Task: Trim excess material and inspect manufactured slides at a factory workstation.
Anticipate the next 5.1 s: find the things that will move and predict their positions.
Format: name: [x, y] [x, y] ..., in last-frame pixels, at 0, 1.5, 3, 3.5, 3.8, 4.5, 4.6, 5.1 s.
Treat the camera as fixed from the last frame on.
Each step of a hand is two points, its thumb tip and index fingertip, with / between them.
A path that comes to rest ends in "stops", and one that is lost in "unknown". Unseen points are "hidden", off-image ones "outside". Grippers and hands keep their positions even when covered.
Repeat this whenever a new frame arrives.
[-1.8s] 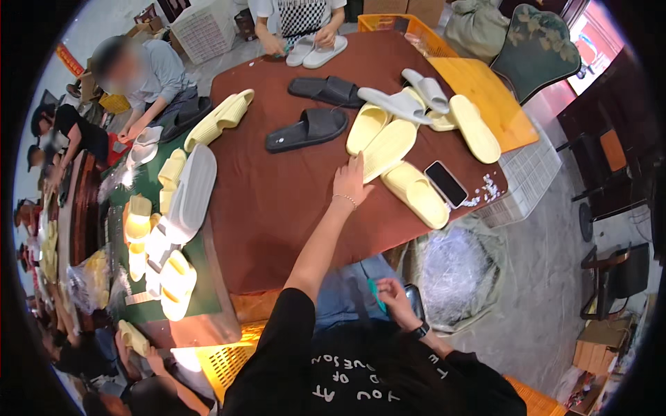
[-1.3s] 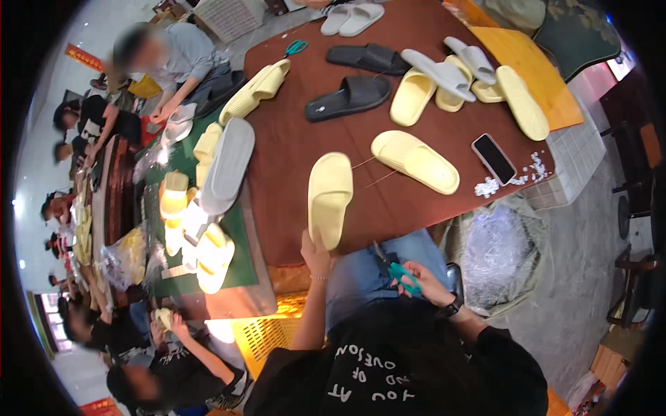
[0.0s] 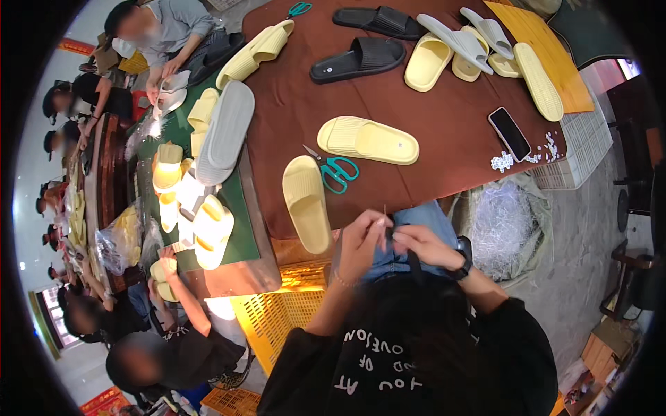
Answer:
yellow slide: [368, 140] [343, 209] [374, 205] [375, 209] [366, 204] [362, 208] [391, 197] [369, 213]
left hand: [383, 220]/[388, 215] [338, 232]/[369, 199] [358, 216]/[389, 197] [363, 216]/[392, 201] [355, 211]/[383, 197] [350, 214]/[376, 199] [369, 212]/[395, 205] [319, 243]/[347, 245]
right hand: [402, 228]/[397, 241] [387, 265]/[381, 248] [535, 156]/[544, 167] [394, 253]/[396, 244] [407, 260]/[409, 253] [532, 153]/[537, 165] [543, 163]/[546, 171] [414, 200]/[406, 195]

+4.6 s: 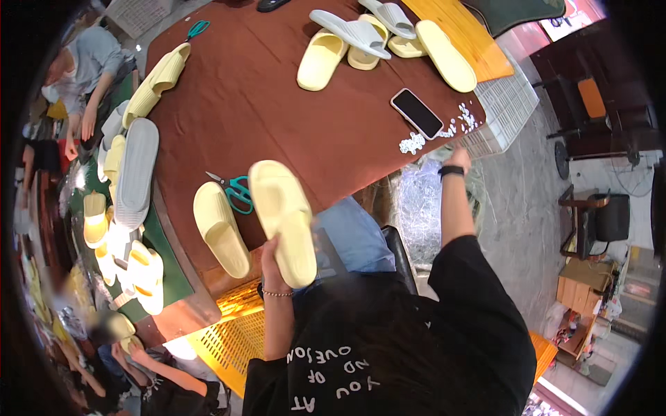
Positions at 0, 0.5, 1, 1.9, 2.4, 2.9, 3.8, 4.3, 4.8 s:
teal-handled scissors: [234, 191] [234, 191] [234, 191] [250, 174] [315, 169] [322, 177] [261, 210] [304, 230] [265, 187]
yellow slide: [221, 229] [209, 241] [159, 254] [101, 269] hidden hidden hidden hidden hidden
yellow slide: [283, 222] [270, 241] [243, 237] [101, 260] [106, 264] stops
yellow slide: [321, 60] [321, 60] [321, 60] [321, 60] [321, 60] [268, 117] [187, 268] stops
left hand: [268, 241]/[293, 227] [235, 282]/[261, 277] [255, 270]/[249, 262] [115, 288]/[111, 290] [291, 98]/[256, 82] [263, 153]/[239, 131] [225, 231]/[222, 227] [218, 251]/[220, 254] [183, 271]/[189, 272]
right hand: [440, 142]/[446, 147] [309, 216]/[302, 213] [281, 265]/[284, 277] [265, 182]/[268, 173] [318, 179]/[336, 175] [323, 182]/[336, 180] [252, 213]/[249, 213] [296, 232]/[286, 242] [248, 185]/[248, 197]

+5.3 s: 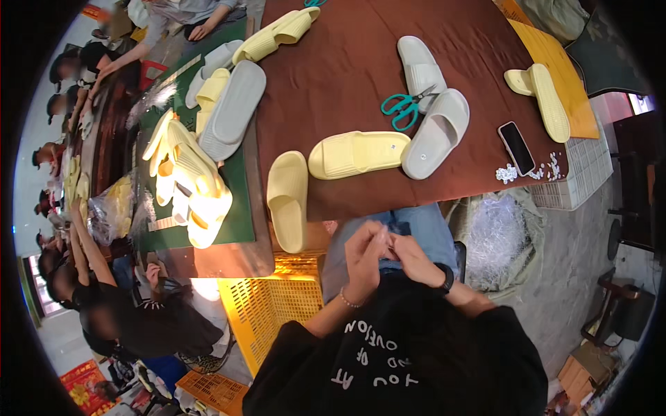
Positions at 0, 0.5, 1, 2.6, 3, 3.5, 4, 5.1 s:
yellow slide: [359, 154] [350, 163] [329, 173] [328, 173] [325, 188] [335, 197] [352, 210] [324, 191]
left hand: [379, 233]/[384, 240] [332, 159]/[339, 138] [335, 216]/[329, 212] [349, 206]/[351, 214] [350, 224]/[349, 222] [362, 265]/[356, 258] [367, 269]/[361, 257] [320, 228]/[324, 224]
right hand: [392, 239]/[381, 248] [519, 233]/[525, 238] [360, 205]/[356, 194] [355, 201]/[355, 193] [356, 214]/[356, 205] [374, 251]/[379, 239] [384, 255]/[381, 246] [536, 180]/[528, 179]

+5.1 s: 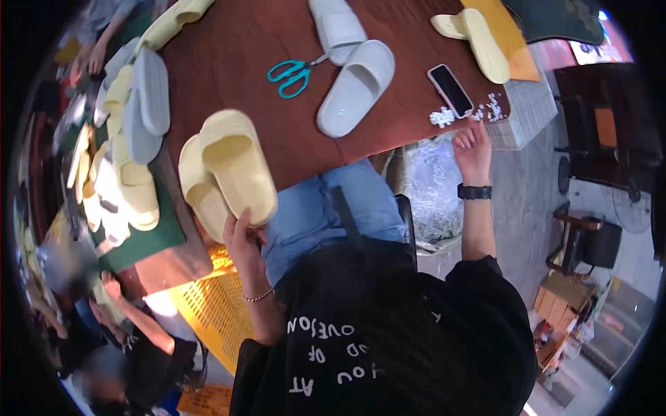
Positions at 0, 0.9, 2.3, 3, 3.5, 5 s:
teal-handled scissors: [295, 75] [295, 75] [295, 75] [276, 143] [312, 157] [327, 113]
yellow slide: [203, 194] [203, 194] [141, 250] [142, 259] stops
yellow slide: [238, 166] [307, 194] [179, 255] [143, 255] stops
light gray slide: [356, 88] [356, 88] [356, 88] [356, 88] [356, 88] [268, 186]
left hand: [244, 209]/[249, 203] [268, 227]/[276, 213] [202, 259]/[201, 247] [186, 223]/[189, 232] [328, 75]/[326, 71] [239, 155]/[244, 156]
right hand: [480, 121]/[470, 121] [395, 137]/[371, 128] [241, 204]/[233, 179] [278, 154]/[290, 137] [313, 177]/[328, 153] [322, 99]/[314, 125]

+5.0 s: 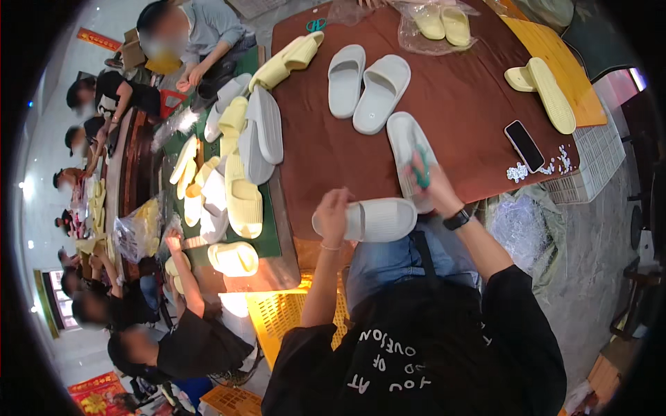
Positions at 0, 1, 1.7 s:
teal-handled scissors: [420, 166] [466, 133] [466, 133]
light gray slide: [366, 220] [366, 224] [391, 219]
left hand: [344, 191]/[348, 193] [345, 231]/[335, 210] [386, 240]/[384, 247]
right hand: [417, 154]/[409, 175] [530, 249]/[539, 253] [408, 261]/[400, 251]

